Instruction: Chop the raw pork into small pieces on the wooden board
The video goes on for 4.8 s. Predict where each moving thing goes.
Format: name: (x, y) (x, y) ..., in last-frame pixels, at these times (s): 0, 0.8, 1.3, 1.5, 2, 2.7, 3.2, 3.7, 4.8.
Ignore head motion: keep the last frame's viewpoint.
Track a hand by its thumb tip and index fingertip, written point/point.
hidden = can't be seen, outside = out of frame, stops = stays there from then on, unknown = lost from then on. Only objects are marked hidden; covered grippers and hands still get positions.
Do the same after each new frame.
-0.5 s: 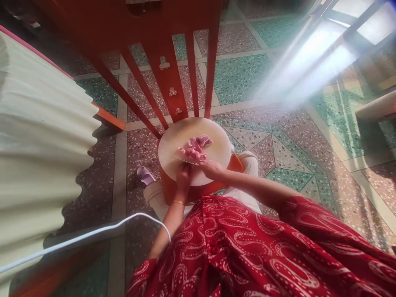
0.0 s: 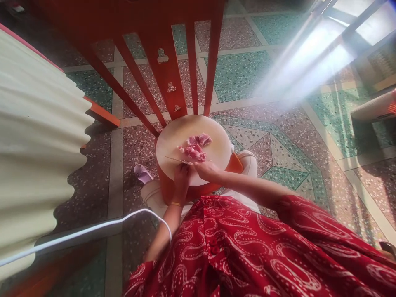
kitchen knife: (184, 162) (184, 161) (193, 162) (191, 163) (194, 161) (182, 161) (190, 164) (193, 162) (185, 161)
right hand: (197, 168)/(195, 168) (196, 168)/(193, 167) (208, 170)/(204, 167) (204, 171)/(201, 170) (206, 169)/(202, 166) (196, 168)/(191, 165) (204, 172)/(200, 169) (206, 169)/(202, 168) (200, 170)/(195, 167)

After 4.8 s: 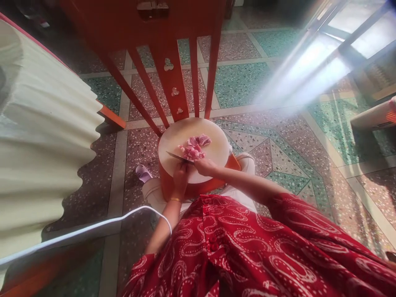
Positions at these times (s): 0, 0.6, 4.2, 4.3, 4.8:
kitchen knife: (185, 159) (189, 162) hidden (181, 154) (202, 138)
left hand: (188, 166)/(190, 164) (187, 167)/(189, 165) (187, 164)/(188, 164) (186, 164)/(188, 164) (193, 151)/(196, 149)

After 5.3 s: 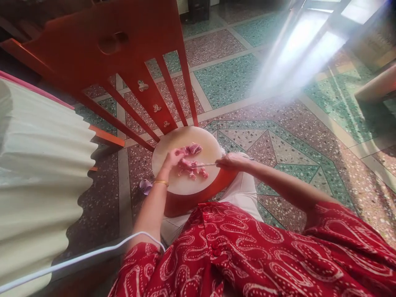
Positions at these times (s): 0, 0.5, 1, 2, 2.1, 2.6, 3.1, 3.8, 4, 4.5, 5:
kitchen knife: (205, 165) (188, 161) (191, 163) (190, 170) (190, 170) (188, 164) (171, 167) (181, 168) (186, 169) (175, 169) (179, 167)
pile of chopped pork: (191, 169) (180, 159) stops
raw pork strip: (180, 153) (157, 172) (172, 171) (181, 170) (182, 171) (181, 173) (179, 170) (179, 175) (180, 173) (181, 172) (180, 177)
left hand: (182, 152)/(179, 153) (158, 168)/(156, 167) (175, 172)/(172, 172) (185, 175)/(187, 170) (185, 175)/(187, 171) (185, 176)/(186, 170) (185, 175)/(186, 171) (184, 176)/(185, 171) stops
right hand: (218, 165)/(218, 167) (198, 158)/(199, 159) (200, 167)/(202, 169) unknown

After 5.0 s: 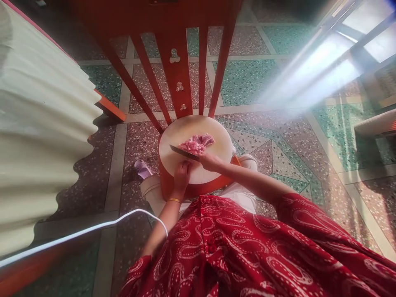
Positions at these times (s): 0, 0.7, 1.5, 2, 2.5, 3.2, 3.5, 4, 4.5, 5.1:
kitchen knife: (189, 154) (182, 157) (194, 162) (189, 161) (186, 161) (192, 163) (176, 158) (194, 164) (189, 162) (182, 161)
right hand: (199, 161)/(191, 152) (197, 164)/(191, 159) (210, 170)/(203, 162) (201, 166)/(197, 164) (198, 166)/(194, 165) (204, 170)/(201, 167) (190, 165)/(188, 163) (207, 173)/(203, 169) unknown

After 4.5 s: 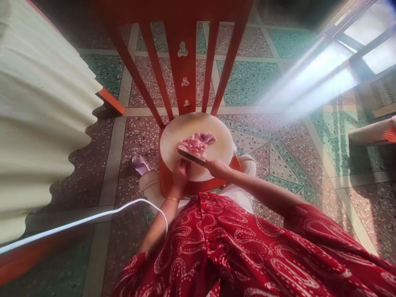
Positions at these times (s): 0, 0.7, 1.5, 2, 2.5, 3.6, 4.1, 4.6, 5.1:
kitchen knife: (190, 160) (183, 158) (187, 159) (190, 160) (198, 153) (207, 151) (198, 149) (198, 159) (179, 152)
raw pork strip: hidden hidden hidden hidden hidden hidden (173, 161) (187, 159) (184, 156)

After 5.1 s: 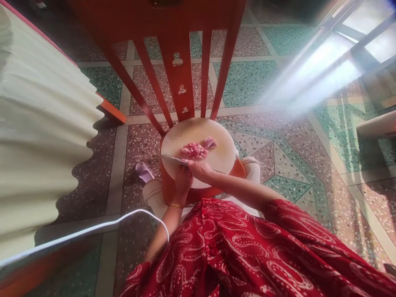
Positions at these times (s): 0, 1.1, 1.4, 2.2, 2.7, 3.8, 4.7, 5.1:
kitchen knife: (180, 160) (199, 165) (181, 161) (180, 161) hidden (179, 161) (179, 159) (188, 158)
left hand: (192, 171)/(193, 164) (192, 169)/(193, 166) (192, 170)/(193, 166) (192, 170)/(192, 167) (191, 169)/(191, 169) (189, 170)/(191, 168) (187, 169)/(189, 166) (184, 167)/(185, 163)
right hand: (192, 167)/(191, 167) (213, 172)/(208, 168) (194, 168)/(190, 165) (194, 169)/(191, 168) unknown

